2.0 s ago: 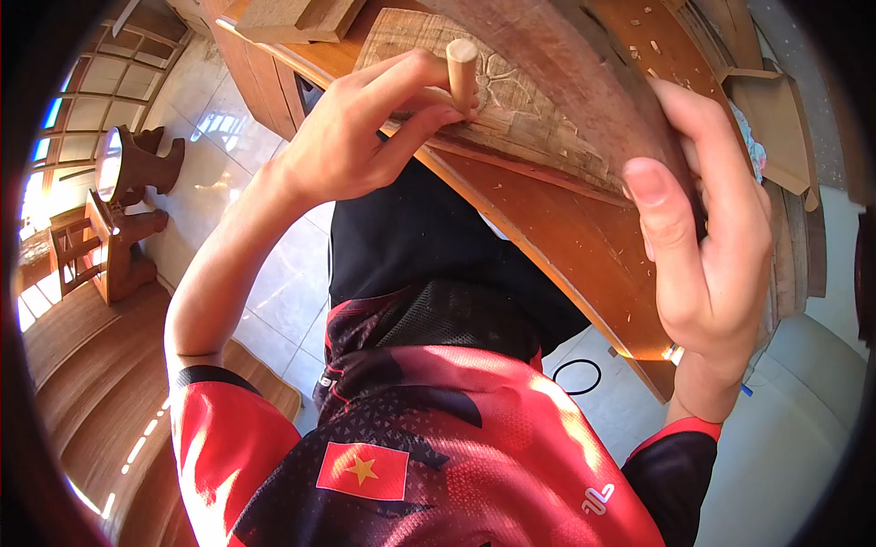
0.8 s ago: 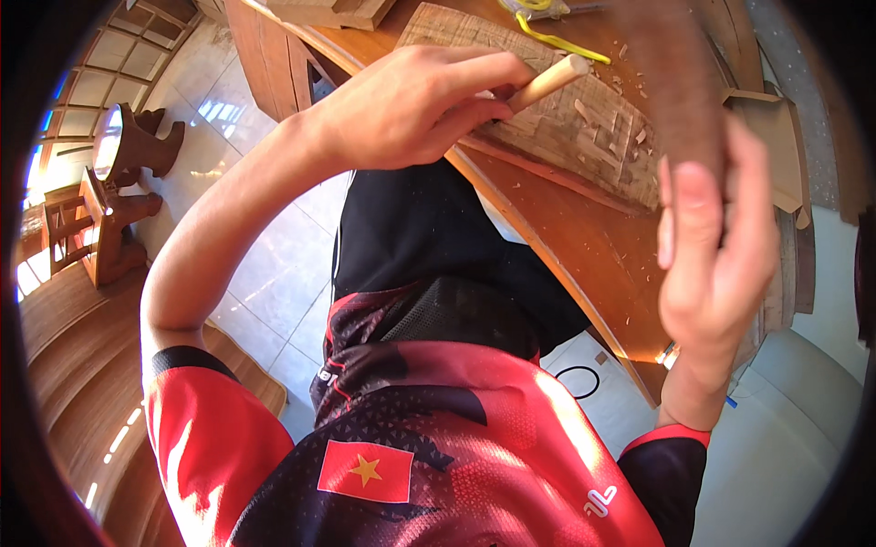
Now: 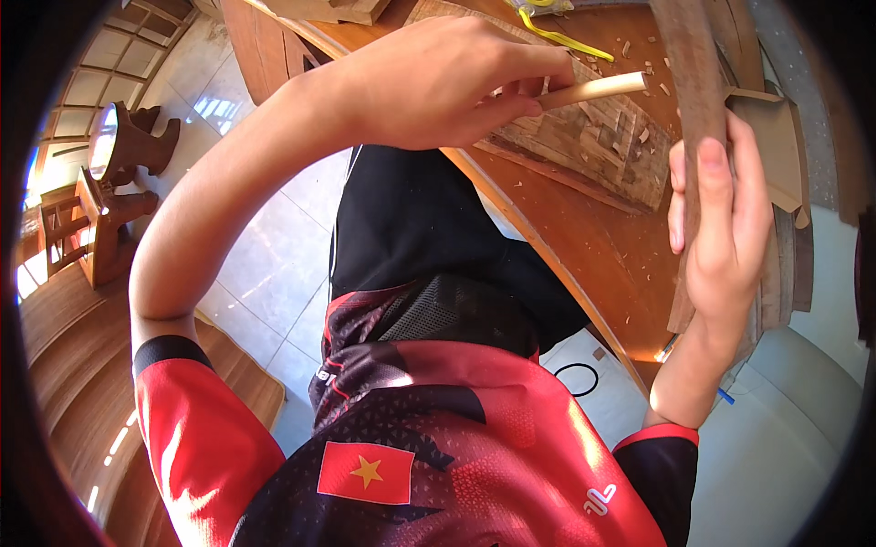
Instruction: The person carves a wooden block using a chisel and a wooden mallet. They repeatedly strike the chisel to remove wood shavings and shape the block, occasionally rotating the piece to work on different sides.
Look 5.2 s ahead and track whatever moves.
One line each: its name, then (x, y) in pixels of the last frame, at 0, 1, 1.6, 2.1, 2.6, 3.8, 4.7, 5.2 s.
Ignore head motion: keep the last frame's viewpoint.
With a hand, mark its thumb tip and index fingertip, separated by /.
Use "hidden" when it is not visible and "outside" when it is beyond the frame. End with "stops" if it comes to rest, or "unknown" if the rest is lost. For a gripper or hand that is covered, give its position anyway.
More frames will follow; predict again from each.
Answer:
small chisel with pale wooden handle: (568, 96) (455, 69) (537, 91) (562, 91) (564, 98) (373, 6) (589, 78) (627, 106)
long dark wooden stick mallet: (702, 130) (692, 162) (718, 147) (680, 133) (715, 137) (535, 36) (713, 192) (713, 221)
left hand: (529, 102)/(553, 86) (463, 97)/(473, 84) (494, 110)/(514, 92) (516, 107)/(547, 82) (516, 108)/(544, 84) (397, 21)/(403, 6) (566, 101)/(575, 84) (594, 114)/(612, 103)
right hand: (718, 137)/(685, 107) (706, 171)/(671, 146) (698, 150)/(687, 99) (698, 147)/(687, 103) (688, 124)/(675, 95) (570, 40)/(521, 64) (734, 195)/(693, 168) (719, 232)/(693, 207)

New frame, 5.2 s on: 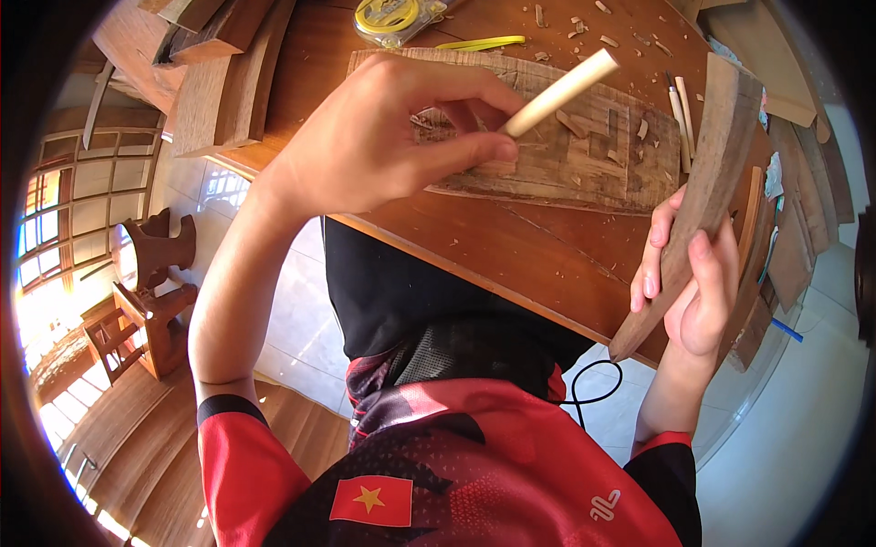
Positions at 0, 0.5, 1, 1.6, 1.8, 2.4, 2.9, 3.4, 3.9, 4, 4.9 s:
small chisel with pale wooden handle: (534, 112) (553, 89) (580, 148) (556, 151) (560, 147) (559, 160) (551, 158) (560, 170) (368, 86) (324, 98) (284, 170)
long dark wooden stick mallet: (699, 212) (688, 197) (726, 153) (696, 130) (699, 126) (698, 132) (701, 243) (677, 260) (679, 251) (679, 241) (619, 117)
left hand: (493, 145)/(514, 116) (498, 103)/(542, 111) (537, 125)/(569, 138) (502, 162)/(528, 138) (507, 165)/(528, 142) (507, 175)/(542, 152) (501, 173)/(534, 152) (513, 179)/(545, 157) (368, 119)/(368, 80) (360, 129)/(352, 86) (301, 177)/(289, 149)
right hand: (706, 230)/(673, 196) (671, 221)/(658, 177) (656, 140)/(652, 137) (619, 139)/(629, 120) (617, 130)/(628, 111) (656, 186)/(649, 116) (685, 287)/(668, 229) (669, 283)/(652, 245) (666, 282)/(650, 241) (670, 269)/(653, 230) (590, 133)/(581, 123)

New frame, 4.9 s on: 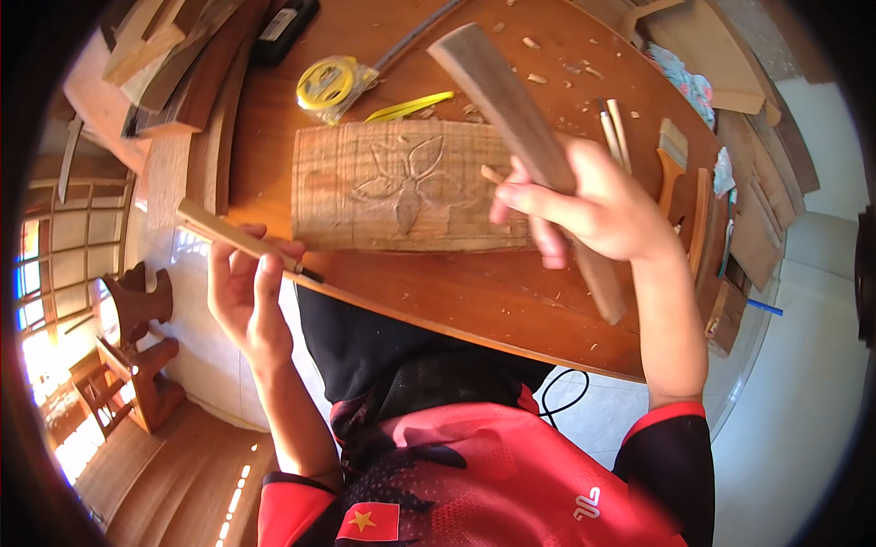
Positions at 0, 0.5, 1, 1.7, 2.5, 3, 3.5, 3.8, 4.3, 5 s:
small chisel with pale wooden handle: (252, 246) (251, 232) (272, 226) (313, 214) (263, 215) (226, 225) (250, 194) (244, 187) (259, 165) (247, 154)
long dark wooden stick mallet: (545, 164) (500, 185) (610, 206) (676, 219) (612, 163) (586, 167) (580, 165) (571, 190) (551, 188) (568, 203)
wooden block with carved flower: (435, 186) (435, 186) (435, 186) (435, 186) (435, 186) (435, 186) (462, 194) (447, 207) (441, 215) (463, 234)
left hand: (267, 252)/(254, 225) (262, 245)/(257, 212) (291, 238)/(279, 209) (331, 231)/(320, 207) (277, 231)/(270, 215) (234, 241)/(259, 222) (304, 198)/(279, 223) (293, 186)/(266, 214) (315, 166)/(265, 203) (317, 151)/(257, 204)
right hand: (516, 186)/(511, 174) (497, 227)/(457, 217) (615, 193)/(580, 201) (694, 170)/(643, 138) (602, 135)/(543, 131) (554, 139)/(559, 147) (540, 175)/(580, 184) (545, 210)/(586, 213) (539, 225)/(544, 175) (562, 248)/(552, 180)

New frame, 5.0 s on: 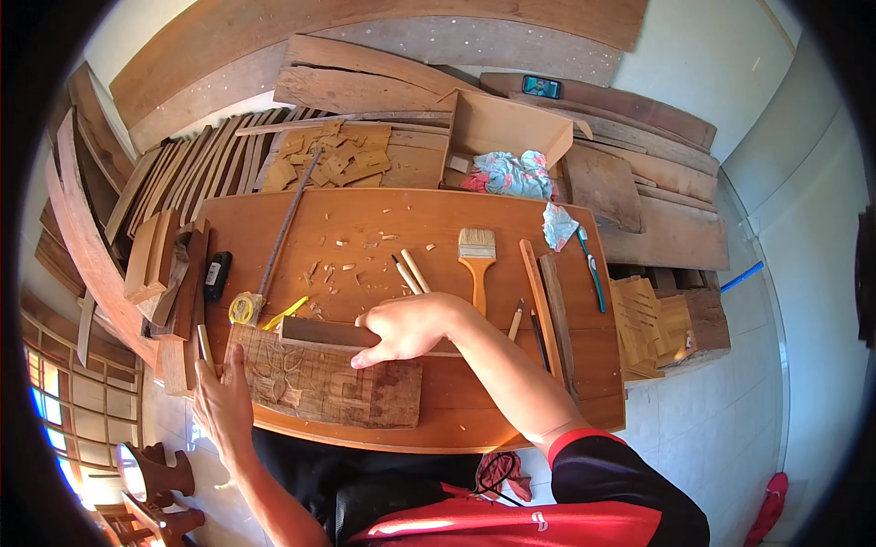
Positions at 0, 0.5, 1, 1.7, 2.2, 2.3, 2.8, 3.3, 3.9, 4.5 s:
small chisel with pale wooden handle: (207, 351) (255, 274) (293, 262) (310, 281) (323, 245) (338, 253) (402, 357) (333, 267) (393, 296) (403, 305)
long dark wooden stick mallet: (370, 339) (391, 324) (397, 324) (414, 298) (426, 265) (444, 249) (447, 243) (451, 256) (497, 312) (493, 334)
wooden block with carved flower: (323, 379) (353, 356) (372, 357) (370, 356) (336, 336) (336, 336) (337, 383) (353, 385) stops
left hand: (234, 348)/(218, 376) (285, 282)/(253, 302) (333, 278)/(289, 291) (366, 309)/(299, 299) (364, 298)/(310, 259) (364, 315)/(323, 262) (382, 402)/(377, 348) (337, 282)/(353, 283) (393, 317)/(397, 297) (402, 326)/(403, 306)
right hand: (356, 367)/(369, 328) (378, 351)/(395, 322) (385, 347)/(401, 333) (399, 324)/(422, 319) (406, 289)/(416, 289) (411, 258)/(418, 261) (412, 235)/(423, 238) (424, 254)/(441, 268) (483, 312)/(485, 310) (493, 333)/(483, 317)

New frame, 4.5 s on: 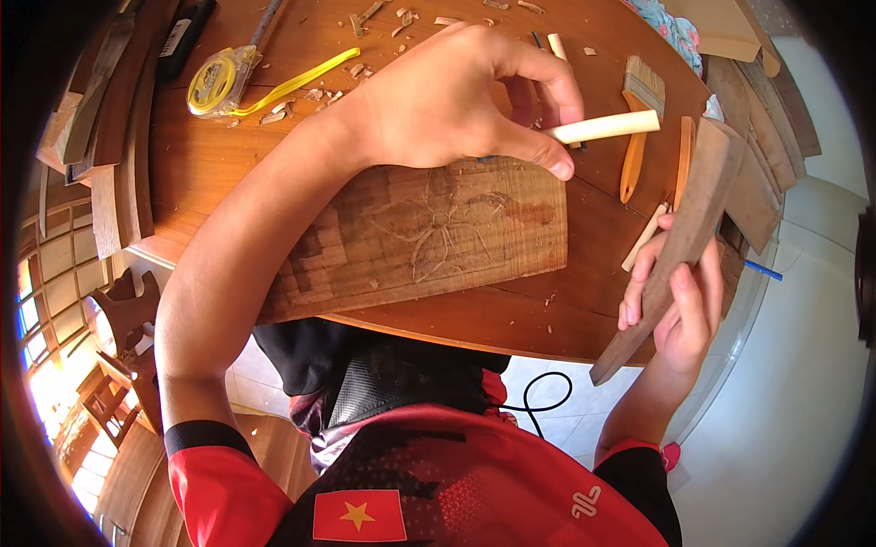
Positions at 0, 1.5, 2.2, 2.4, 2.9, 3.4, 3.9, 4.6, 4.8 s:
small chisel with pale wooden handle: (575, 133) (581, 141) (571, 148) (573, 152) (569, 142) (568, 145) (566, 144) (559, 147) (558, 145)
long dark wooden stick mallet: (680, 253) (668, 243) (652, 246) (654, 240) (662, 240) (672, 250) (671, 248) (669, 249) (660, 248)
left hand: (560, 170)/(568, 133) (577, 173)/(586, 142) (567, 171)/(572, 139) (563, 167)/(569, 139) (563, 161)/(566, 137) (557, 163)/(563, 140) (559, 170)/(555, 139) (551, 161)/(550, 141) (546, 160)/(546, 140)
right hand: (693, 261)/(666, 212) (686, 236)/(671, 195) (657, 229)/(639, 210) (663, 222)/(644, 201) (668, 216)/(648, 199) (674, 218)/(654, 189) (661, 218)/(643, 193) (668, 221)/(646, 188) (660, 220)/(638, 189)

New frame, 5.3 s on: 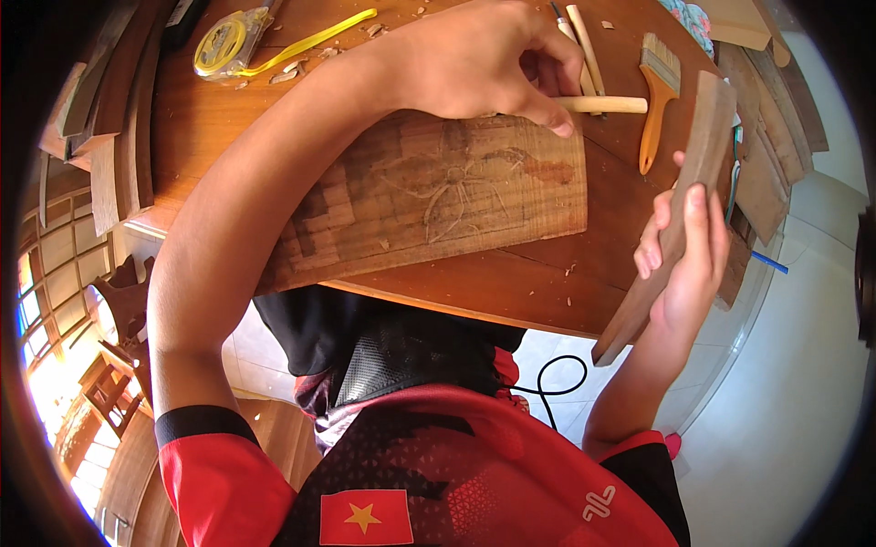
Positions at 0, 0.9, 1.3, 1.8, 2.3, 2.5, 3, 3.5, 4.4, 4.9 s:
small chisel with pale wooden handle: (578, 104) (571, 103) (564, 101) (563, 102) (566, 100) (561, 101) (560, 99) (498, 38) (400, 13) (498, 4)
long dark wooden stick mallet: (684, 216) (677, 215) (646, 211) (669, 215) (656, 210) (669, 210) (642, 204) (663, 185) (453, 130) (694, 139)
left hand: (567, 118)/(561, 101) (562, 119)/(558, 101) (558, 120)/(555, 100) (555, 120)/(555, 100) (553, 117)/(545, 99) (550, 119)/(544, 101) (553, 119)/(545, 95) (499, 96)/(483, 69) outside (526, 39)/(484, 29)
right hand: (678, 184)/(653, 157) (673, 182)/(649, 156) (658, 183)/(632, 155) (666, 181)/(639, 156) (674, 182)/(650, 154) (673, 180)/(648, 153) (660, 177)/(632, 152) (668, 164)/(637, 141) (423, 139)/(462, 107) (630, 96)/(637, 96)

